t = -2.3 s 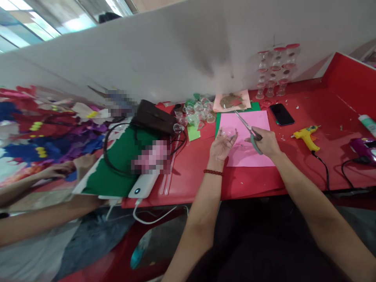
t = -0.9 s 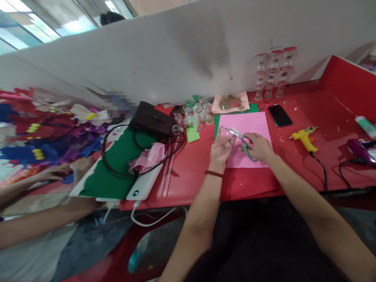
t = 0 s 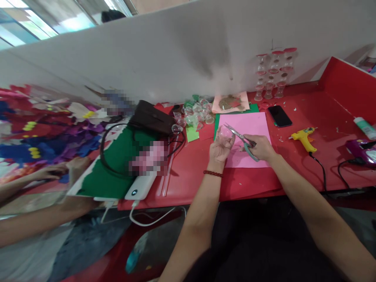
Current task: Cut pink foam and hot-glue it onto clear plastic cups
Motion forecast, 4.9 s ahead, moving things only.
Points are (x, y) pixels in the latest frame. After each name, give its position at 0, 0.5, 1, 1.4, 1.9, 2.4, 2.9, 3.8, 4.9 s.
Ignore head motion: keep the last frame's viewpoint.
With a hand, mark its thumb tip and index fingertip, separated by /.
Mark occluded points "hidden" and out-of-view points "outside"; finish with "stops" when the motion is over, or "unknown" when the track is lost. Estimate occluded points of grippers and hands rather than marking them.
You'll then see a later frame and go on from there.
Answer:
green-handled scissors: (244, 142) (250, 134) (255, 133) (278, 147) (294, 155) (305, 155) (312, 149) (315, 150) (315, 150)
clear plastic cup piece: (226, 133) (227, 135) (229, 135) (225, 135) (225, 135) (226, 135) (226, 135) (221, 134) (208, 136)
yellow hot glue gun: (304, 138) (304, 138) (304, 138) (304, 138) (304, 138) (315, 134) (319, 133) stops
left hand: (222, 132)/(221, 123) (225, 134)/(222, 124) (226, 132)/(226, 128) (220, 130)/(222, 129) (220, 130)/(221, 128) (220, 131)/(222, 130) (220, 130)/(222, 128) (216, 130)/(218, 128) (212, 131)/(206, 132)
right hand: (239, 147)/(243, 144) (243, 141)/(247, 130) (252, 137)/(256, 129) (277, 151)/(280, 146) (292, 159)/(296, 154) (305, 159)/(305, 149) (314, 153)/(314, 144) (269, 136)/(264, 137) (267, 146)/(267, 140)

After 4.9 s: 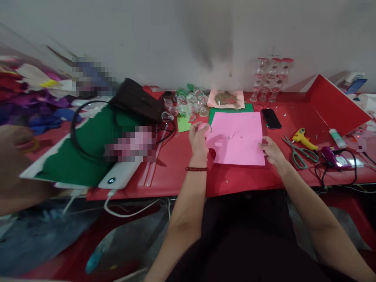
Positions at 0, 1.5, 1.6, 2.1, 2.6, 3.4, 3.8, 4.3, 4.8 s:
pink foam sheet: (237, 139) (165, 187) (165, 189) (200, 155) (232, 149) stops
clear plastic cup piece: (203, 129) (94, 120) (96, 122) (141, 119) (229, 131) (239, 133) stops
left hand: (208, 125)/(201, 124) (103, 115)/(73, 109) (105, 113)/(73, 110) (149, 126)/(127, 107) (232, 125)/(228, 122) (241, 129)/(241, 127) (240, 127)/(242, 125) (239, 128)/(236, 125) (237, 125)/(237, 125)
right hand: (258, 145)/(258, 140) (210, 187)/(193, 178) (208, 189)/(191, 178) (233, 160)/(229, 148) (256, 145)/(257, 141) (240, 139)/(237, 128) (242, 138)/(238, 128) (238, 132)/(235, 126) (243, 128)/(239, 127)

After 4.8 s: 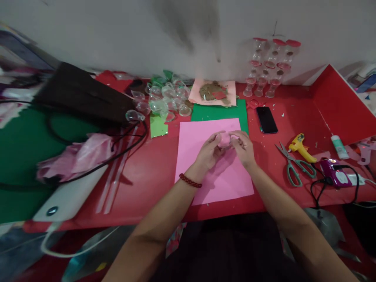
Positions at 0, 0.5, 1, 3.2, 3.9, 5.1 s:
clear plastic cup piece: hidden hidden hidden hidden (216, 140) (203, 136)
left hand: (222, 134)/(223, 132) (225, 132)/(230, 142) (222, 129)/(229, 136) (177, 113)/(173, 115) (214, 129)/(220, 130) (208, 130)/(209, 133)
right hand: (231, 137)/(226, 135) (230, 138)/(229, 144) (240, 133)/(240, 139) (218, 147)/(216, 135) (224, 139)/(227, 127) (231, 134)/(228, 132)

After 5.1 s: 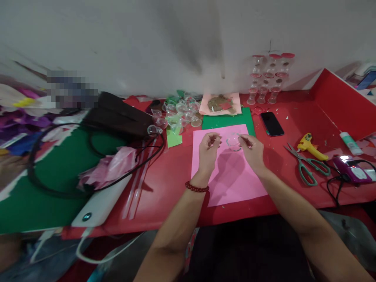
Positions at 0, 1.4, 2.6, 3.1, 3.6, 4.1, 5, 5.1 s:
clear plastic cup piece: (215, 141) (227, 145) (228, 144) (228, 144) (229, 144) (227, 144) (214, 139) (215, 140)
left hand: (220, 135)/(220, 138) (238, 149)/(233, 138) (232, 145)/(231, 140) (237, 147)/(233, 141) (231, 145)/(229, 137) (225, 142)/(223, 134) (216, 139)/(216, 132) (217, 142)/(217, 137)
right hand: (240, 137)/(237, 136) (236, 139)/(235, 135) (233, 142)/(231, 140) (233, 142)/(229, 136) (233, 143)/(229, 136) (242, 135)/(240, 144) (303, 169)/(305, 159) (303, 171)/(303, 161)

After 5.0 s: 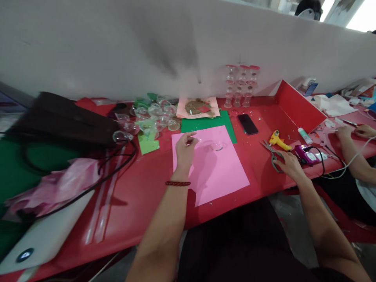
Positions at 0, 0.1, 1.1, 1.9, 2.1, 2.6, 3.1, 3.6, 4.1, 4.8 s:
green-handled scissors: (274, 156) (273, 155) (222, 140) (223, 143) (223, 143) (229, 137) (223, 144) stops
clear plastic cup piece: (195, 141) (196, 142) (196, 132) (205, 140) stops
left hand: (197, 141)/(196, 134) (198, 143)/(198, 138) (195, 133)/(194, 136) (200, 140)/(201, 140) stops
right hand: (275, 159)/(275, 151) (275, 161)/(274, 152) (219, 148)/(221, 135) (221, 151)/(220, 140) (222, 150)/(220, 141) (227, 145)/(225, 136) (225, 151)/(218, 142) (225, 149)/(220, 140) (226, 149)/(221, 140) (225, 152)/(218, 143)

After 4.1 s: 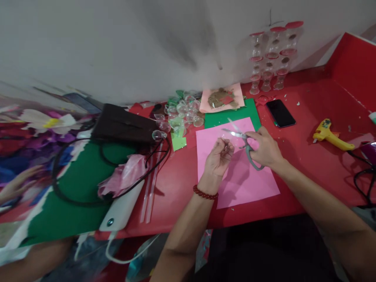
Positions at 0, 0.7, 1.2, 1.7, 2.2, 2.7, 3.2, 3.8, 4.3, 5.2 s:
green-handled scissors: (247, 143) (245, 148) (247, 145) (246, 146) (247, 147) (261, 134) (269, 140) stops
clear plastic cup piece: (226, 140) (226, 138) (226, 138) (227, 138) (226, 138) (229, 137) (235, 141) (222, 133) (236, 145) (239, 145)
left hand: (222, 137)/(222, 140) (220, 137)/(221, 138) (220, 137)/(221, 138) (222, 138)/(223, 139) (222, 137)/(223, 140) (220, 137)/(223, 139) (232, 137)/(231, 143) (222, 133)/(220, 142) (234, 137)/(231, 144) (237, 140)/(234, 145)
right hand: (252, 147)/(246, 136) (250, 152)/(242, 140) (251, 149)/(244, 138) (251, 151)/(243, 139) (250, 151)/(243, 139) (261, 140)/(264, 130) (251, 141)/(250, 132) (252, 131)/(253, 139) (238, 147)/(237, 132) (246, 135)/(249, 143)

